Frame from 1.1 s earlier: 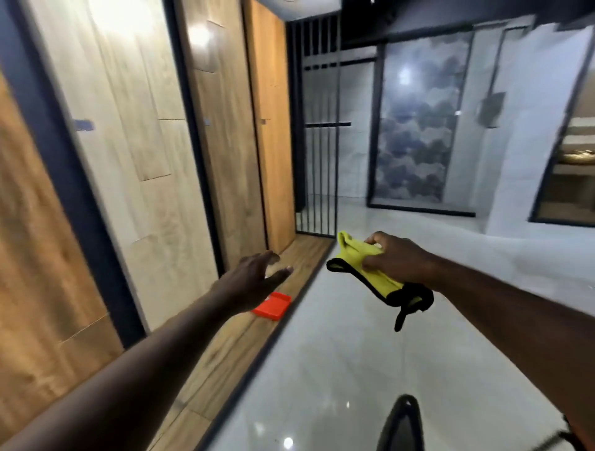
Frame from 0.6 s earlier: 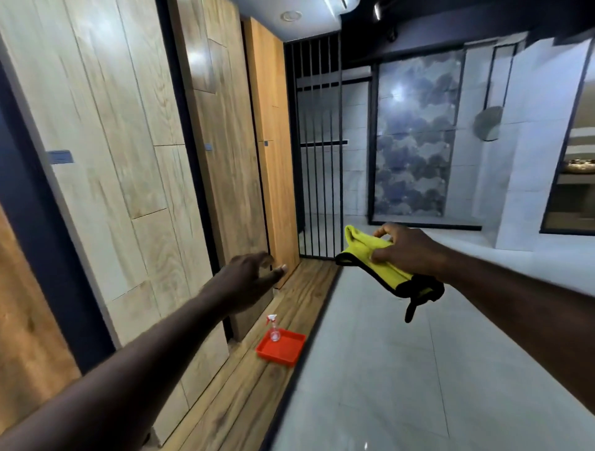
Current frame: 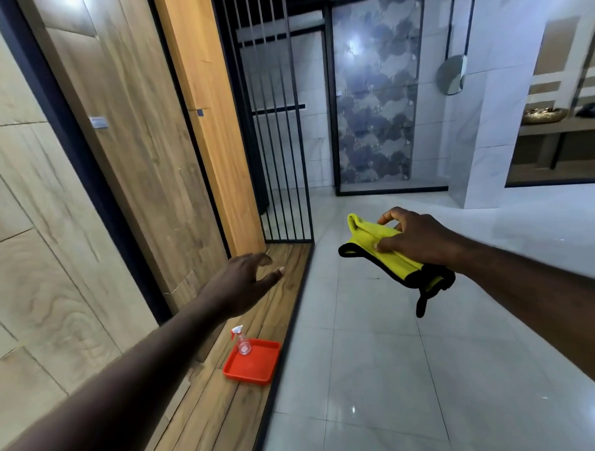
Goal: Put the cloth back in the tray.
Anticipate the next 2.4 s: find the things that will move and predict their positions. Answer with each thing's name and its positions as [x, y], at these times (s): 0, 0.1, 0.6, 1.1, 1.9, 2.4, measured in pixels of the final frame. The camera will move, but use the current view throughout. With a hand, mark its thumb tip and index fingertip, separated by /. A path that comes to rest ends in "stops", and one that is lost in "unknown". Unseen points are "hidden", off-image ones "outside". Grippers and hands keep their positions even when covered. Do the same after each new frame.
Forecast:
yellow cloth with black trim: [395, 259] [379, 243] [301, 233] [285, 238] [247, 278] [238, 308]
left hand: [282, 267]/[273, 258] [276, 252]/[268, 248] [242, 235]/[236, 239] [243, 238]/[237, 244] [224, 285]/[222, 294] [231, 302]/[231, 312]
right hand: [373, 245]/[375, 224] [361, 234]/[364, 217] [289, 228]/[291, 219] [276, 235]/[276, 231] [247, 278]/[245, 278] [235, 308]/[232, 309]

